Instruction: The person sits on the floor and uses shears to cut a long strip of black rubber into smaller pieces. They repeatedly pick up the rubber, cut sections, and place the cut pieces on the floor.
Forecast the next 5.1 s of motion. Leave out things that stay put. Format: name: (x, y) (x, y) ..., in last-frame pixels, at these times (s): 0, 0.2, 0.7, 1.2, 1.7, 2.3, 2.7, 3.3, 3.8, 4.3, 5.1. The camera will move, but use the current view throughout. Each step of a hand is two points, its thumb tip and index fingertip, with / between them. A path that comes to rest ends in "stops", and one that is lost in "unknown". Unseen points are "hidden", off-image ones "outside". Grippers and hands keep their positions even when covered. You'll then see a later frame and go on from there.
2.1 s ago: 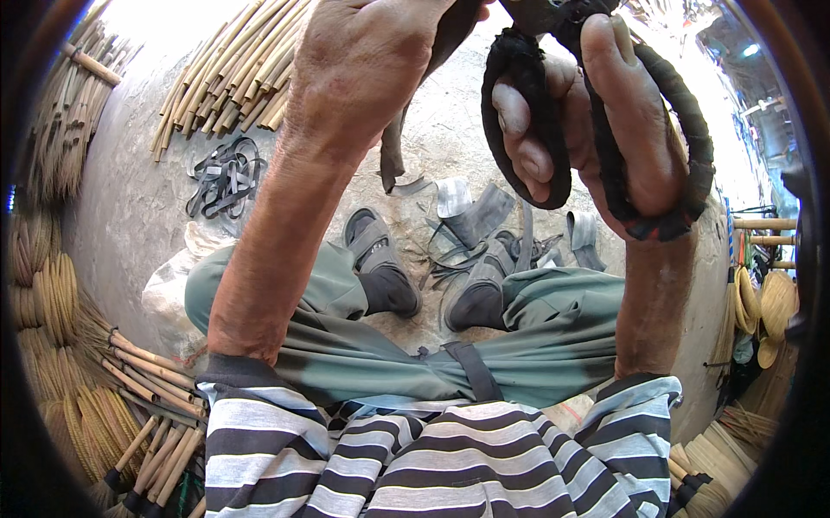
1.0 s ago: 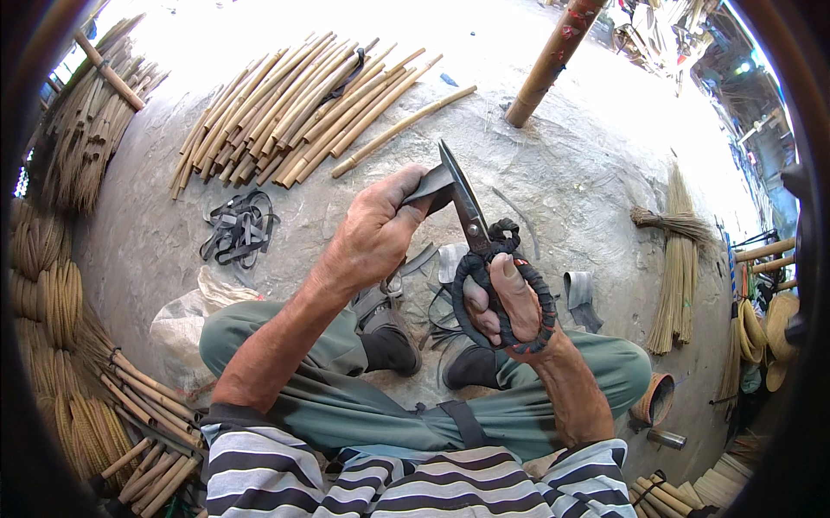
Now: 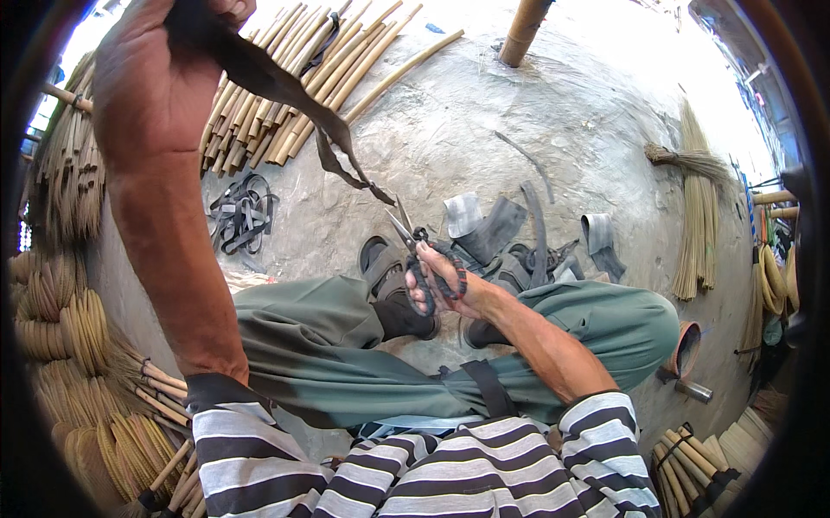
large shears with wrapped handles: (419, 249) (411, 244) (421, 274) (411, 273) (425, 251) (496, 188) (456, 220) (447, 232) (443, 238) (673, 222) (711, 214)
long black rubber strip: (292, 93) (274, 95) (274, 121) (254, 121) (243, 201) (373, 195) (424, 166) (411, 203) (380, 216) (321, 214) (321, 214)
shorter black rubber strip: hidden hidden hidden hidden hidden hidden hidden hidden hidden (421, 225) (413, 263)
right hand: (422, 244)/(417, 285) (415, 234)/(400, 277) (428, 259)/(411, 304) (415, 263)/(403, 306) (426, 245)/(411, 276) (480, 200)/(467, 212) (450, 244)/(451, 246) (447, 253)/(451, 246) (438, 254)/(450, 260) (662, 223)/(630, 239) (716, 226)/(679, 240)

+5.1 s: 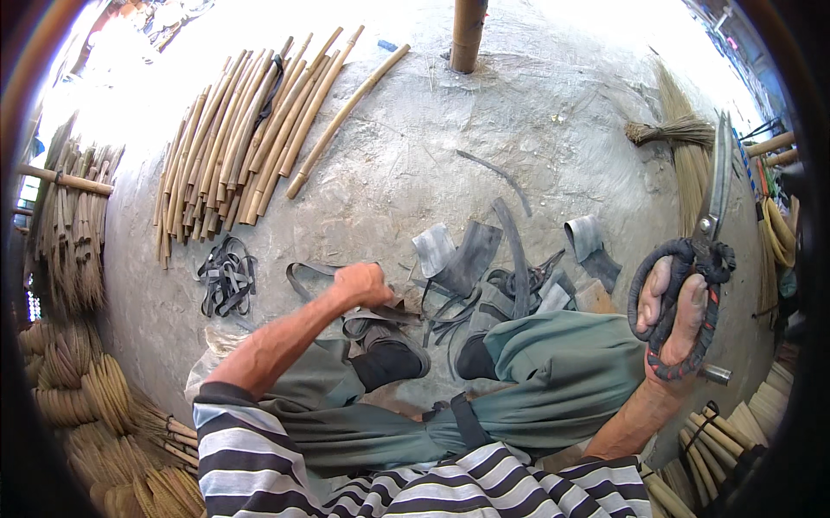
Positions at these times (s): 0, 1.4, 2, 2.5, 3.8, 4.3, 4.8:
large shears with wrapped handles: (700, 249) (664, 260) (635, 274) (625, 271) (480, 283) (432, 309) (436, 308)
shorter black rubber strip: (386, 312) (398, 315) (391, 236) (402, 220) (355, 265) (335, 250) (362, 260)
left hand: (386, 281)/(374, 278) (385, 316)/(383, 308) (351, 198)/(339, 179) (394, 286)/(385, 282) (339, 251)/(353, 237) (326, 253)/(328, 244) (359, 269)/(362, 262)
right hand: (705, 270)/(658, 282) (665, 262)/(637, 283) (621, 288)/(603, 301) (609, 297)/(595, 297) (457, 337)/(483, 324) (426, 339)/(456, 319) (441, 337)/(454, 305)

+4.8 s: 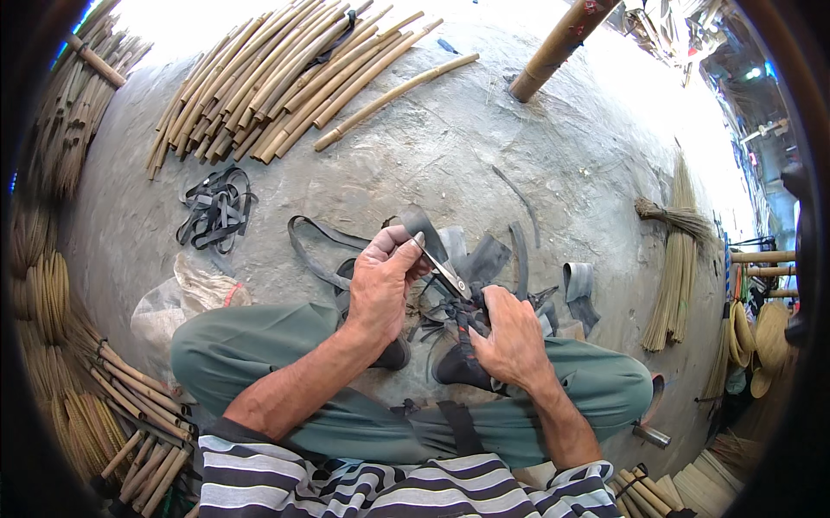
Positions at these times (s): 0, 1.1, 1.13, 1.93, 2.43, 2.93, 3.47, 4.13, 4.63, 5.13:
shorter black rubber strip: (421, 231) (418, 246) (417, 245) (413, 243) (421, 250) (425, 252) (426, 251) (426, 254) stops
left hand: (416, 237)/(419, 233) (427, 267)/(433, 265) (426, 266)/(432, 264) (419, 259)/(426, 260) (425, 270)/(431, 268) (428, 271)/(436, 269) (431, 276)/(440, 269) (427, 274)/(436, 264) (424, 271)/(434, 262) (415, 264)/(420, 262)
right hand: (464, 330)/(486, 301) (463, 330)/(489, 316) (463, 333)/(489, 319) (461, 337)/(488, 324) (462, 338)/(489, 325) (462, 336)/(487, 323) (462, 334)/(488, 317) (460, 337)/(487, 324) (458, 334)/(486, 314) (459, 336)/(482, 317)

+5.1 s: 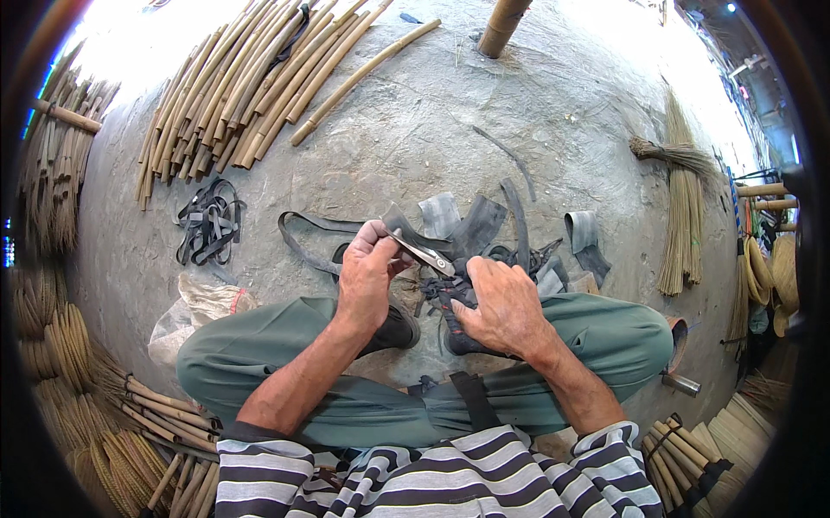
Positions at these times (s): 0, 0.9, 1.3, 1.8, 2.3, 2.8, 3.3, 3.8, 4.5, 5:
left hand: (397, 237)/(401, 233) (408, 246)/(417, 239) (395, 238)/(399, 232) (403, 242)/(409, 237) (409, 248)/(418, 238) (396, 238)/(404, 230) (408, 251)/(419, 243) (402, 245)/(409, 238) (403, 239)/(410, 235) (405, 244)/(413, 244)

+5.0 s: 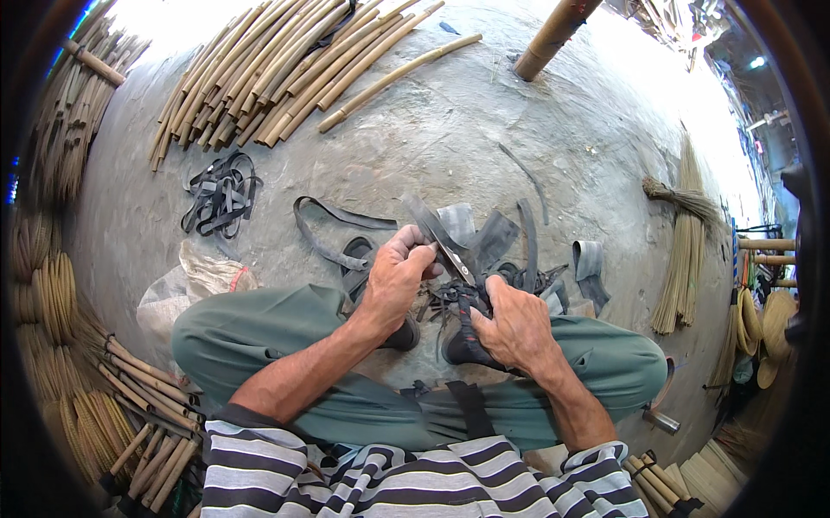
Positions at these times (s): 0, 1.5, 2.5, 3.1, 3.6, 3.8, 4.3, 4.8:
shorter black rubber strip: (427, 221) (408, 212) (417, 220) (421, 227) (413, 224) (426, 231) (425, 236) (432, 247)

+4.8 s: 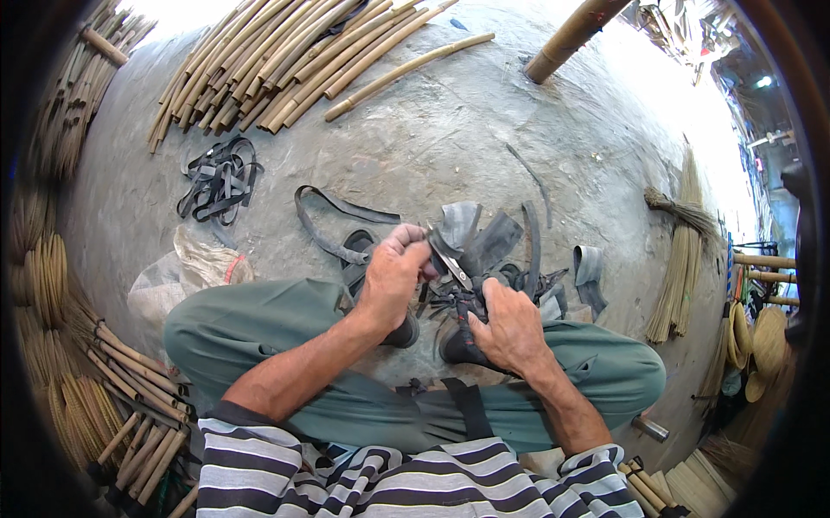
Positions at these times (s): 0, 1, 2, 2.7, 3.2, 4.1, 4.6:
large shears with wrapped handles: (467, 287) (440, 301) (500, 276) (495, 269) (518, 265) (497, 270) (518, 264)
long black rubber strip: (301, 192) (301, 192) (301, 192) (301, 192) (303, 194) (313, 203) (421, 57)
shorter black rubber strip: (441, 245) (396, 252) (131, 128) (236, 181) (245, 169) hidden hidden
left hand: (431, 241)/(435, 239) (448, 259)/(455, 265) unknown
right hand: (468, 315)/(489, 296) (442, 330)/(472, 318) (488, 295)/(500, 307) (487, 280)/(485, 305) (510, 275)/(499, 302) (483, 289)/(488, 305) (491, 287)/(504, 289)

